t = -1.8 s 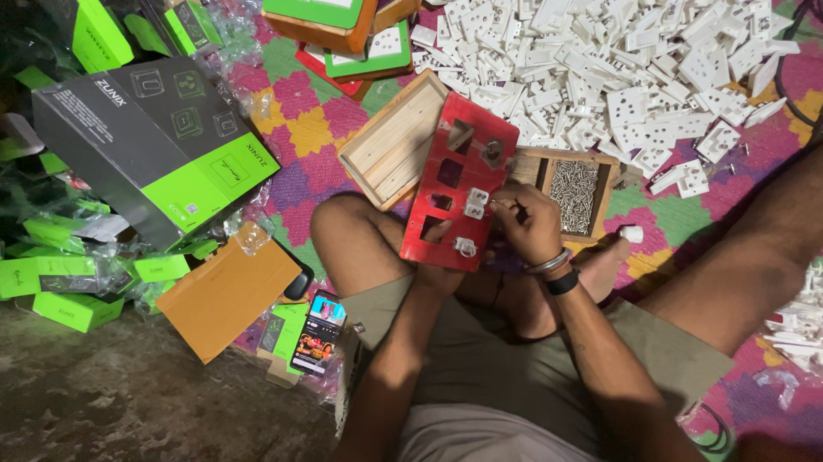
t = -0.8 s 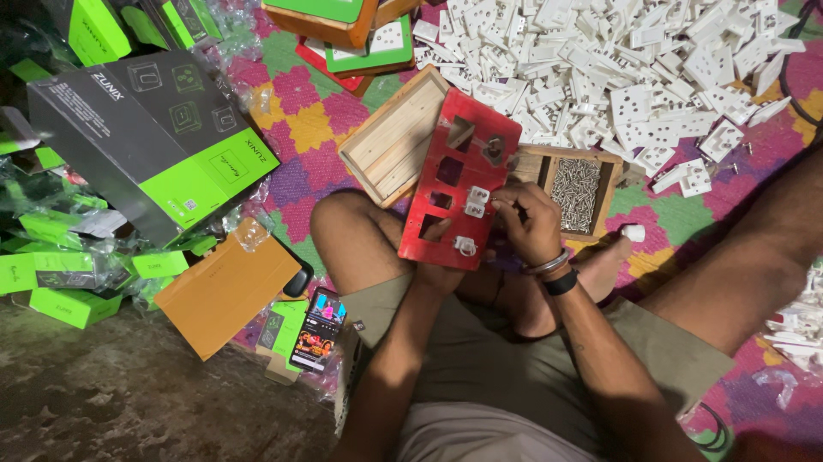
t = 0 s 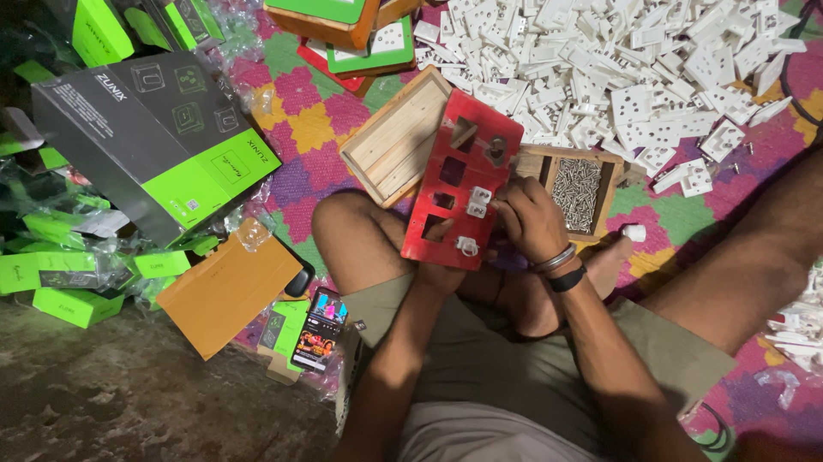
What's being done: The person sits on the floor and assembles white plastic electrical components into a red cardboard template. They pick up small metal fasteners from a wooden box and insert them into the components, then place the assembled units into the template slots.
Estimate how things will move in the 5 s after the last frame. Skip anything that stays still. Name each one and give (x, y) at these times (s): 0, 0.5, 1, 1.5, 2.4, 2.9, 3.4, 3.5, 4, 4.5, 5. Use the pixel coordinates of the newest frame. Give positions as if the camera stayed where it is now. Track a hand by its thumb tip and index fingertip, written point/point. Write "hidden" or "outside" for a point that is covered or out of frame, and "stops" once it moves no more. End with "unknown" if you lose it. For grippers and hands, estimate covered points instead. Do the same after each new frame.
red switchboard panel with cutouts: (463, 181) (466, 182) (460, 182) (461, 181) (461, 181) (464, 180) (450, 175) (444, 179) (436, 177) (431, 172) (441, 172)
left hand: (446, 221)/(470, 196) (453, 221)/(476, 199) (444, 219)/(476, 200) (445, 220)/(469, 199) (449, 222)/(473, 198) (451, 222)/(477, 200) (434, 209)/(466, 193) (431, 208)/(463, 189) (423, 202)/(456, 176) (422, 209)/(445, 187) (435, 211)/(461, 195)
right hand: (495, 205)/(500, 197) (498, 202)/(506, 202) (496, 201)/(501, 200) (507, 199)/(505, 194) (500, 199)/(499, 197) (500, 200)/(506, 202) (512, 204)/(503, 182) (513, 205)/(510, 179) (503, 202)/(494, 176) (502, 202)/(509, 197) (496, 209)/(496, 208)

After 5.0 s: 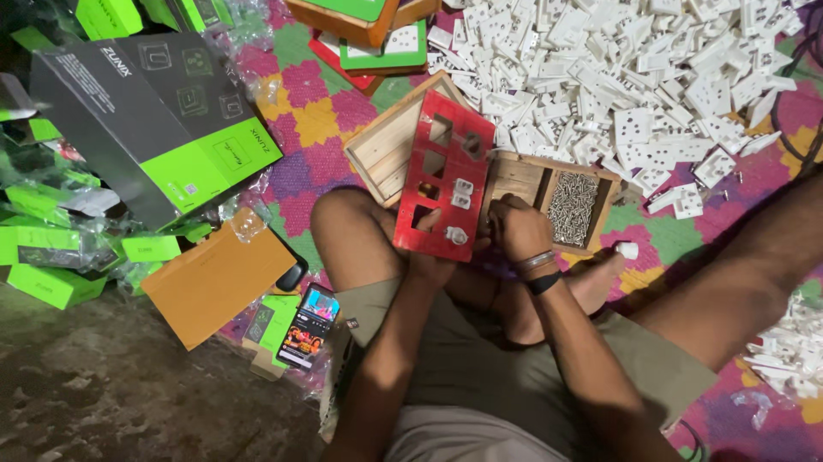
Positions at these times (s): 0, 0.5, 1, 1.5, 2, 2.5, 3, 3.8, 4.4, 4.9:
red switchboard panel with cutouts: (444, 176) (453, 180) (454, 182) (445, 181) (449, 178) (459, 180) (452, 180) (489, 193) (491, 193) (495, 199)
left hand: (435, 215)/(462, 201) (443, 217)/(466, 202) (443, 217)/(469, 207) (431, 216)/(461, 199) (438, 219)/(468, 206) (448, 224)/(464, 204) (443, 220)/(467, 206) (473, 238)/(487, 217) (477, 242)/(490, 217) (482, 245)/(492, 217)
right hand: (495, 217)/(495, 216) (496, 213)/(492, 212) (492, 212)/(489, 211) (492, 225)/(487, 213) (510, 214)/(507, 207) (496, 221)/(497, 222) (511, 214)/(507, 209) (507, 209)/(505, 206) (505, 211)/(508, 207) (507, 206)/(517, 207)

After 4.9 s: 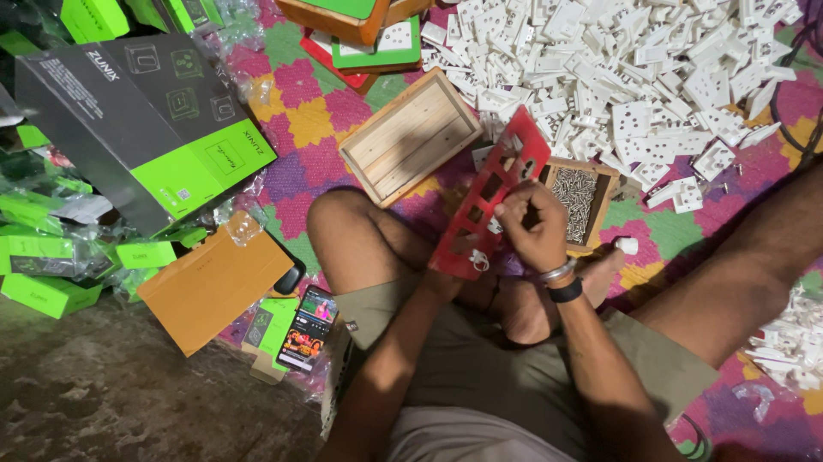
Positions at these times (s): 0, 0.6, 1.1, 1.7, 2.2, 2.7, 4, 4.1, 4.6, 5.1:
red switchboard panel with cutouts: (490, 193) (487, 191) (452, 182) (469, 183) (478, 183) (480, 183) (543, 209) (547, 187) (517, 151) (488, 120)
left hand: (478, 240)/(488, 211) (481, 241)/(488, 207) (439, 227)/(445, 200) (456, 226)/(463, 201) (461, 227)/(470, 207) (463, 227)/(473, 209) (498, 245)/(494, 215) (498, 234)/(500, 199) (422, 154)/(429, 127) (403, 125)/(437, 107)
right hand: (503, 199)/(513, 201) (508, 200)/(522, 199) (504, 217)/(510, 217) (495, 212)/(497, 210) (486, 218)/(486, 210) (484, 217)/(487, 210) (608, 189)/(587, 172) (609, 193)/(595, 175) (573, 183)/(567, 167) (653, 141)/(671, 130)

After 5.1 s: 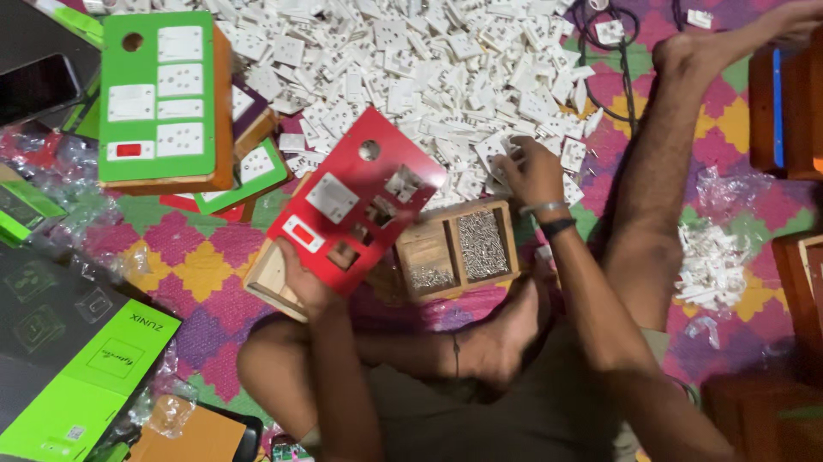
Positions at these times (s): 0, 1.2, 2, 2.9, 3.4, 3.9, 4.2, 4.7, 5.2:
red switchboard panel with cutouts: (356, 201) (396, 210) (416, 217) (432, 217) (399, 213) (401, 218) (428, 223) (440, 228) (444, 225)
white five-pin socket: hidden (383, 263) (406, 263) (419, 268) (395, 260) (395, 264) (414, 269) (419, 276) (423, 274)
left hand: (275, 242)/(302, 209) (318, 250)/(339, 226) (350, 243)/(372, 221) (363, 251)/(391, 228) (331, 251)/(351, 226) (335, 251)/(356, 225) (361, 248)/(380, 221) (378, 248)/(400, 219) (383, 249)/(409, 222)
right hand: (499, 162)/(509, 148) (475, 265)/(482, 253) (477, 268)/(474, 261) (429, 279)/(437, 284) (477, 264)/(480, 257) (490, 256)/(486, 250) (461, 273)/(456, 264) (428, 267)/(427, 264) (430, 262)/(442, 262)

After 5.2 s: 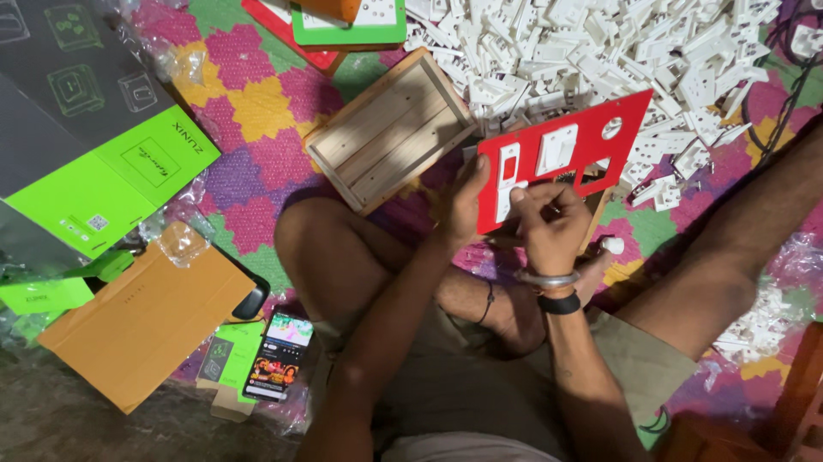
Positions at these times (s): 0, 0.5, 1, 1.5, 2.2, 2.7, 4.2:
red switchboard panel with cutouts: (562, 159) (539, 133) (600, 135) (554, 76) (506, 73) (526, 68) (552, 80)
white five-pin socket: (507, 201) (494, 188) (549, 183) (502, 130) (461, 113) (474, 119) (498, 132)
left hand: (482, 156)/(517, 139) (445, 146)/(481, 125) (540, 231)/(550, 170) (489, 160)/(495, 146) (449, 142)/(447, 118) (463, 143)/(463, 121) (483, 156)/(482, 136)
right hand: (519, 192)/(531, 198) (555, 196)/(553, 210) (633, 175)/(641, 173) (579, 61)/(589, 68) (485, 226)/(485, 210) (508, 204)/(509, 201) (499, 170)/(518, 152)

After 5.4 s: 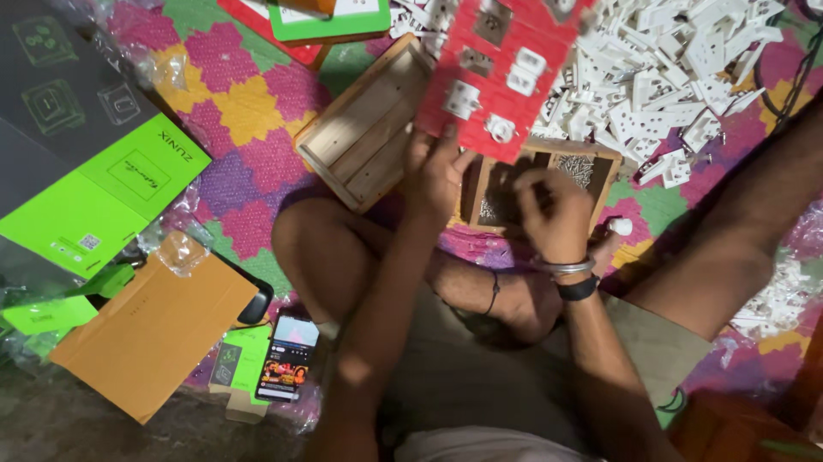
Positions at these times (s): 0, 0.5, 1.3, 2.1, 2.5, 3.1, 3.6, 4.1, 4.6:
red switchboard panel with cutouts: (502, 56) (506, 54) (573, 84) (583, 94) (591, 90) (603, 94) (607, 92) (542, 92) (480, 65)
white five-pin socket: (462, 100) (463, 102) (515, 131) (521, 141) hidden hidden hidden (478, 138) (435, 132)
left hand: (451, 128)/(451, 106) (452, 128)/(450, 107) (501, 154)/(509, 133) (512, 161)/(517, 131) (513, 164)/(520, 138) (519, 165)/(522, 133) (513, 168)/(525, 132) (449, 150)/(429, 106) (391, 107)/(412, 78)
right hand: (518, 183)/(521, 177) (494, 209)/(499, 205) (535, 133)/(540, 123) (532, 132)/(537, 124) (538, 125)/(547, 129) (552, 126)/(569, 128) (567, 132)/(579, 138) (545, 152)/(530, 163) (674, 100)/(685, 93)

